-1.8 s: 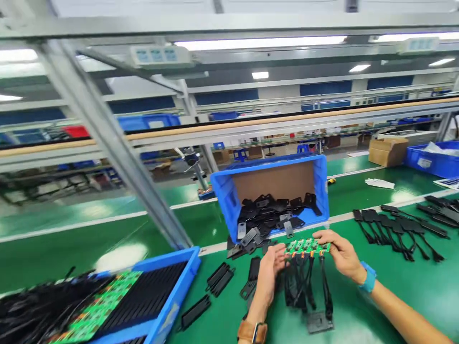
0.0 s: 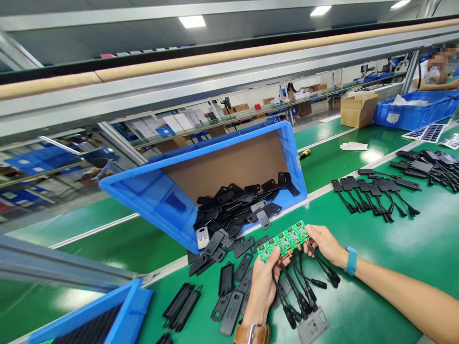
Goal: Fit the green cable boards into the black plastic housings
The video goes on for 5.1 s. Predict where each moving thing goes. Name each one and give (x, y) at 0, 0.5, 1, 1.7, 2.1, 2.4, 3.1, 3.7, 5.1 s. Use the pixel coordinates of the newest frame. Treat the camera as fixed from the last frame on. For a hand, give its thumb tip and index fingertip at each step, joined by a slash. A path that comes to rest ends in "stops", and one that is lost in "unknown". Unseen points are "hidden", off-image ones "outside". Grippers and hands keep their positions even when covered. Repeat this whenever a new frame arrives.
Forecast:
left hand: (281, 247)/(280, 244) (281, 247)/(278, 245) (272, 244)/(275, 246) (267, 244)/(278, 240) (267, 245)/(279, 241) (267, 245)/(279, 241) (267, 244)/(279, 243) (268, 244)/(279, 240) (283, 248)/(284, 246)

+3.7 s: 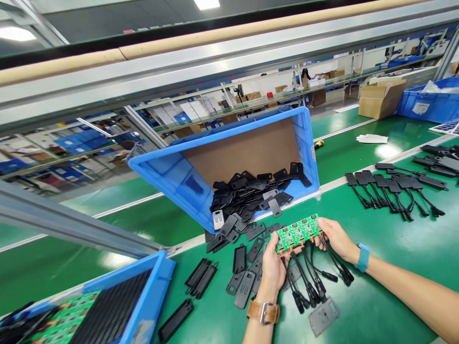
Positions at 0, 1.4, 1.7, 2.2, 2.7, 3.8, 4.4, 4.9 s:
green circuit board with black cables: (280, 239) (278, 239) (278, 239) (278, 240) (283, 242) (283, 240) (290, 241) (294, 240)
green circuit board with black cables: (298, 233) (296, 233) (298, 233) (294, 235) (299, 236) (298, 234) (303, 235) (307, 237)
green circuit board with black cables: (289, 236) (287, 236) (288, 236) (286, 237) (291, 239) (290, 237) (296, 238) (301, 239)
left hand: (280, 230)/(289, 228) (295, 235)/(295, 234) (296, 236)/(296, 235) (296, 235)/(295, 235) (301, 237)/(300, 234) (301, 235)/(299, 234) (304, 237)/(305, 234) (302, 236)/(306, 238)
right hand: (318, 219)/(315, 233) (318, 218)/(316, 228) (318, 218)/(316, 230) (316, 221)/(316, 225) (314, 224)/(312, 234) (317, 217)/(313, 214) (312, 226)/(310, 234) (308, 234)/(315, 244)

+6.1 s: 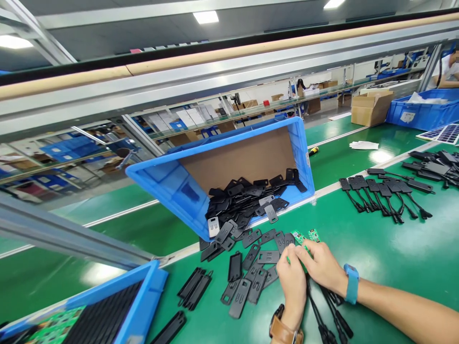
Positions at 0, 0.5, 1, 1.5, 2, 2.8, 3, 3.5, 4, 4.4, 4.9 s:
green circuit board with black cables: (290, 258) (303, 263) (302, 256) (299, 239) (301, 236) (303, 237) (303, 238) (303, 237) (304, 238) (291, 237) (283, 238)
green circuit board with black cables: (302, 254) (306, 264) (306, 259) hidden hidden hidden hidden hidden hidden hidden hidden
left hand: (294, 245)/(299, 259) (293, 247)/(300, 261) (291, 243)/(299, 260) (299, 243)/(300, 232) (303, 243)/(304, 243) (308, 246)/(303, 237) (307, 246)/(303, 237) (306, 246)/(302, 237) (307, 247)/(303, 239) (292, 241)/(290, 232) (282, 241)/(283, 233)
right hand: (297, 248)/(309, 261) (299, 245)/(309, 262) (303, 235)/(305, 256) (303, 243)/(293, 236) (305, 240)/(298, 226) (305, 237)/(300, 235) (306, 237)/(301, 236) (305, 238)/(301, 237) (309, 235)/(308, 242) (318, 210)/(318, 216) (302, 221)/(303, 215)

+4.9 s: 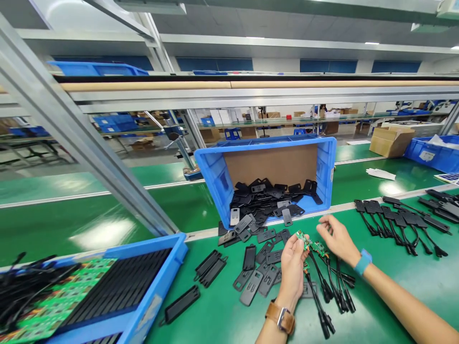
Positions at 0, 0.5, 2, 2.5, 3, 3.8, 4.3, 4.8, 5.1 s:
green circuit board with black cables: (301, 238) (307, 239) (311, 251) (311, 254) (312, 254) (305, 248) stops
left hand: (302, 239)/(301, 234) (309, 240)/(312, 237) (305, 242)/(308, 240) (309, 242)/(311, 237) (309, 244)/(309, 236) (309, 244)/(302, 235) (304, 243)/(298, 234) (306, 245)/(302, 241) (305, 245)/(303, 241)
right hand: (319, 227)/(320, 223) (318, 254)/(314, 253) (318, 261)/(316, 262) (315, 264)/(314, 266) (316, 263)/(314, 266) (312, 266)/(311, 268) (310, 266)/(315, 269) (313, 260)/(317, 268) (317, 260)/(318, 269)

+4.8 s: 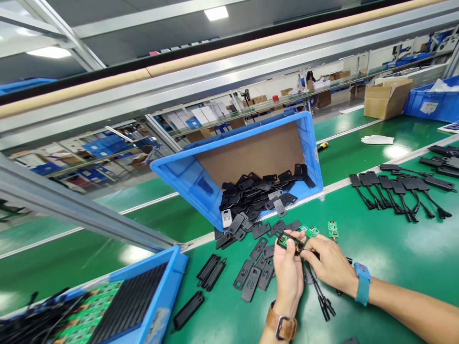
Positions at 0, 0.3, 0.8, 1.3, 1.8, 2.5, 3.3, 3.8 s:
green circuit board with black cables: (290, 245) (290, 243) (289, 244) (287, 246) (287, 247) (287, 248) (294, 243) (275, 240)
black plastic housing: (289, 244) (290, 243) (289, 244) (288, 245) (287, 247) (288, 248) (294, 243) (275, 240)
left hand: (293, 239)/(291, 234) (292, 240)/(291, 235) (290, 240)/(291, 236) (289, 242)/(289, 237) (289, 243)/(288, 238) (289, 244)/(290, 240) (298, 240)/(300, 234) (278, 235)/(278, 228)
right hand: (305, 251)/(310, 259) (308, 251)/(310, 260) (308, 248)/(309, 256) (308, 248)/(311, 257) (307, 250)/(312, 259) (306, 249)/(312, 259) (304, 248)/(302, 252) outside/(324, 335)

